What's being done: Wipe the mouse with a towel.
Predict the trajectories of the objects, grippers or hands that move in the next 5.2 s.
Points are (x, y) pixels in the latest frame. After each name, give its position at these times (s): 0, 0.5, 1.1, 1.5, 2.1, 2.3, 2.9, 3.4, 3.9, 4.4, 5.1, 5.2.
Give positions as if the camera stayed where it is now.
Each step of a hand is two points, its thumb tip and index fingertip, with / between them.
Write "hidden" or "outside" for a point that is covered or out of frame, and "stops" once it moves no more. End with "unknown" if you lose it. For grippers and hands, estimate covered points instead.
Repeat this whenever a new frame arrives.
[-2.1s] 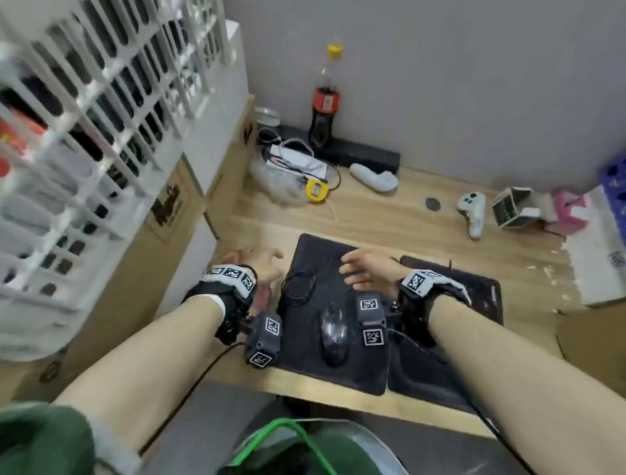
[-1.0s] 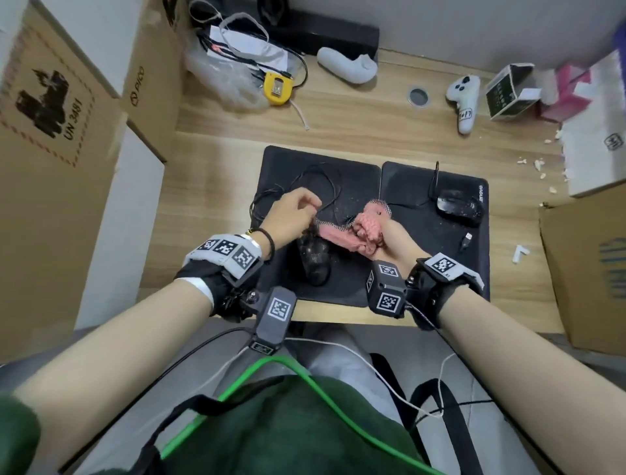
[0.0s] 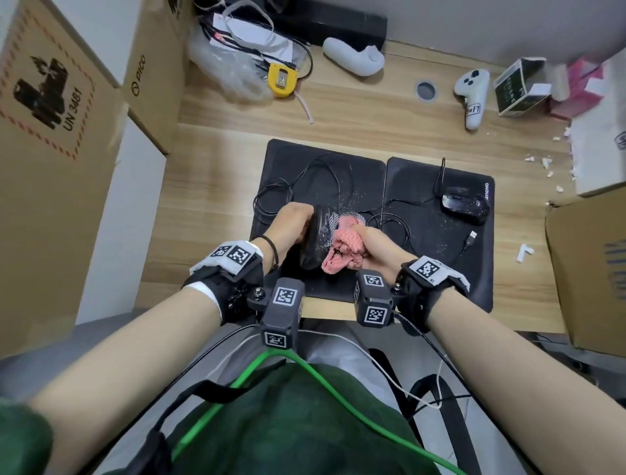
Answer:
black wired mouse: (315, 240) (315, 234) (333, 231) (337, 245) (320, 233) (326, 231) (332, 228) (330, 230) (326, 234) (312, 245) (319, 252) (328, 248)
pink towel: (343, 245) (356, 204) (355, 187) (346, 201) (335, 215) (344, 206) (365, 199) (367, 202) (363, 205) (313, 207) (325, 220) (340, 214)
left hand: (316, 215)/(311, 215) (307, 195)/(328, 214) (338, 191)/(352, 207) (325, 210)/(335, 221) (328, 202)/(349, 210) (333, 202)/(353, 215) (338, 199)/(352, 220) (335, 203)/(347, 224) (332, 205)/(345, 227) (307, 203)/(330, 214) (320, 203)/(342, 219) (331, 208)/(349, 227)
right hand: (345, 227)/(338, 237) (359, 197)/(363, 196) (342, 193)/(347, 179) (341, 209)/(342, 197) (338, 223)/(334, 206) (339, 216)/(342, 209) (349, 202)/(354, 197) (352, 208)/(355, 199) (355, 215)/(352, 200) (320, 221)/(310, 222) (325, 233)/(319, 225) (333, 218)/(328, 209)

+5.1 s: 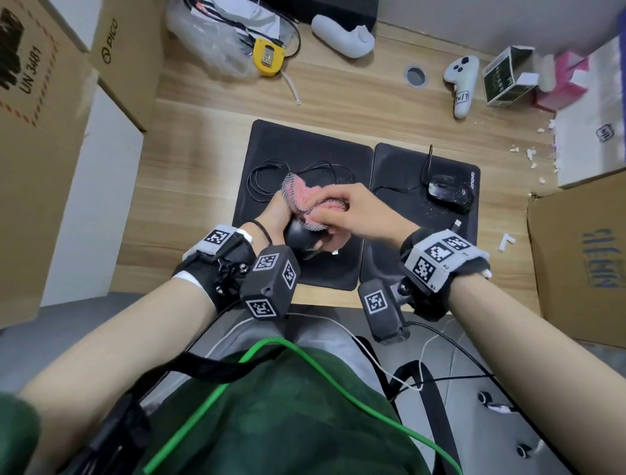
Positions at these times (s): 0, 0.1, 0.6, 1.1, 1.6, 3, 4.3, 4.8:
black wired mouse: (303, 235) (313, 231) (327, 223) (334, 205) (343, 191) (325, 191) (315, 178) (313, 188)
pink towel: (310, 203) (326, 197) (348, 198) (357, 176) (354, 153) (336, 152) (339, 163) (334, 167)
left hand: (306, 186)/(328, 202) (317, 190)/(335, 211) (325, 191)/(345, 209) (331, 166)/(351, 186) (339, 145)/(362, 167) (330, 145)/(351, 164) (312, 132)/(335, 161) (318, 144)/(335, 163)
right hand: (310, 216)/(304, 207) (319, 201)/(314, 191) (339, 195)/(334, 187) (353, 172)/(345, 166) (351, 156)/(342, 145) (336, 158)/(328, 150) (341, 154)/(333, 157) (333, 162)/(330, 167)

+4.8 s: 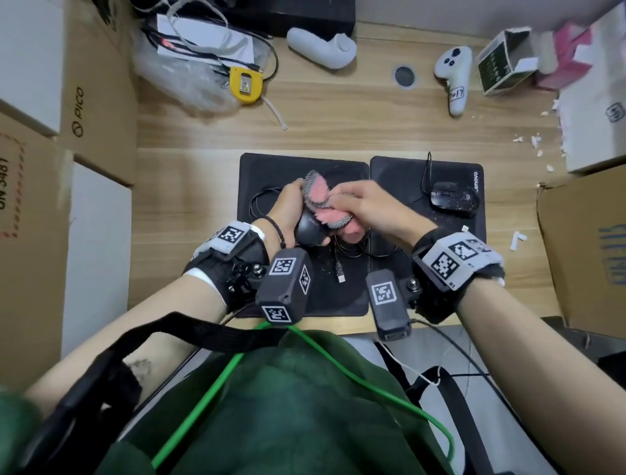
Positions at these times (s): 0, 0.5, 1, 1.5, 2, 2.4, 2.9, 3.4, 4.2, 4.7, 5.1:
black wired mouse: (309, 228) (311, 234) (307, 220) (311, 188) (314, 185) (316, 228) (320, 235) (312, 244) (323, 233) (330, 241) (323, 240)
pink towel: (329, 209) (330, 224) (323, 207) (330, 220) (319, 217) (331, 203) (333, 212) (319, 224) (339, 209) (339, 217) (329, 216)
left hand: (309, 181)/(329, 202) (310, 189)/(326, 202) (310, 172)/(322, 185) (310, 179)/(321, 188) (309, 188)/(308, 190) (318, 196)/(331, 208) (315, 200)/(331, 207) (311, 197)/(323, 208) (332, 194)/(353, 202) (343, 202)/(362, 210) (317, 199)/(338, 213)
right hand: (327, 203)/(324, 211) (327, 217)/(326, 226) (320, 201)/(318, 211) (328, 217)/(328, 224) (316, 214)/(315, 223) (329, 195)/(326, 204) (329, 203)/(328, 215) (317, 219)/(317, 230) (328, 190)/(324, 202) (331, 203)/(325, 213) (319, 205)/(322, 218)

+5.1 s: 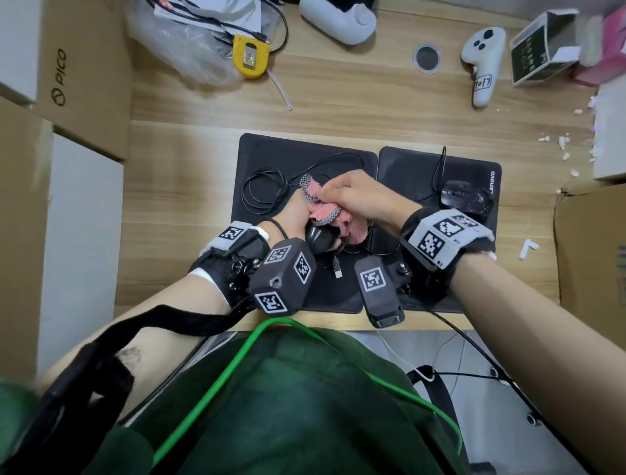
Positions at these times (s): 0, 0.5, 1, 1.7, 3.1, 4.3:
black wired mouse: (321, 234) (315, 221) (298, 231) (313, 209) (299, 235) (305, 217)
pink towel: (330, 210) (331, 193) (311, 215) (339, 188) (281, 193) (339, 201)
left hand: (319, 189)/(340, 207) (318, 186)/(333, 193) (302, 179)/(315, 193) (317, 167)/(340, 180) (286, 187)/(304, 186) (297, 178)/(318, 197)
right hand: (319, 197)/(321, 211) (325, 180)/(319, 191) (306, 203)/(302, 212) (327, 166)/(328, 163) (280, 197)/(281, 187) (332, 219)/(335, 196)

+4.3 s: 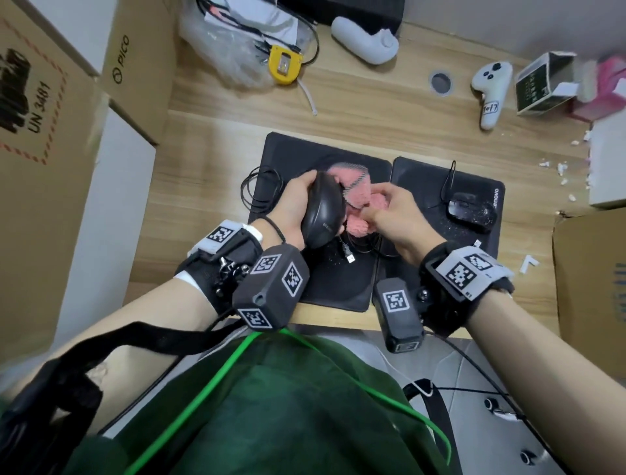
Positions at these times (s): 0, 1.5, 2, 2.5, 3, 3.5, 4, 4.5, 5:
black wired mouse: (323, 210) (309, 168) (318, 190) (325, 155) (317, 144) (316, 165) (326, 173) (317, 170) (312, 175)
pink towel: (356, 197) (337, 180) (334, 168) (351, 193) (324, 181) (348, 173) (355, 180) (338, 194) (339, 185)
left hand: (319, 173)/(336, 192) (309, 150)/(333, 155) (318, 143)/(345, 153) (313, 132)/(328, 138) (319, 135)/(337, 151) (314, 136)/(328, 143) (325, 131)/(336, 143) (318, 146)/(328, 150) (323, 150)/(329, 154)
right hand: (348, 213)/(352, 192) (331, 201)/(333, 173) (320, 159)/(321, 133) (335, 195)/(355, 176) (308, 178)/(321, 158) (339, 180)/(345, 159) (351, 184)/(351, 166) (340, 198)/(339, 176) (350, 187)/(336, 172)

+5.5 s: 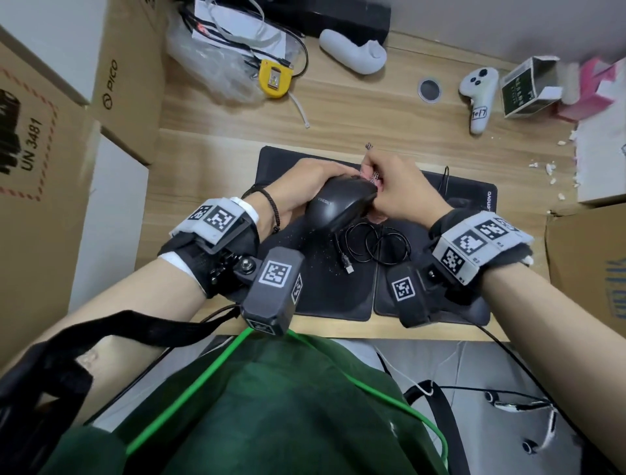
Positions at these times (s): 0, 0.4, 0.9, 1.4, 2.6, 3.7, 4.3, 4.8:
black wired mouse: (339, 203) (310, 205) (332, 208) (296, 219) (303, 213) (334, 200) (332, 177) (329, 156)
pink towel: (376, 182) (337, 217) (367, 189) (327, 226) (331, 224) (369, 207) (323, 209) (330, 195)
left hand: (350, 174)/(357, 178) (331, 172)/(336, 176) (346, 180)/(355, 184) (318, 186)/(328, 189) (318, 180)/(330, 188) (336, 166)/(344, 166) (337, 175)/(351, 190) (330, 155)/(352, 177)
right hand: (378, 199)/(366, 182) (332, 225)/(327, 205) (378, 197)/(361, 188) (328, 223)/(319, 212) (334, 220)/(327, 210) (368, 196)/(367, 184) (319, 201)/(321, 185) (319, 190)/(321, 169)

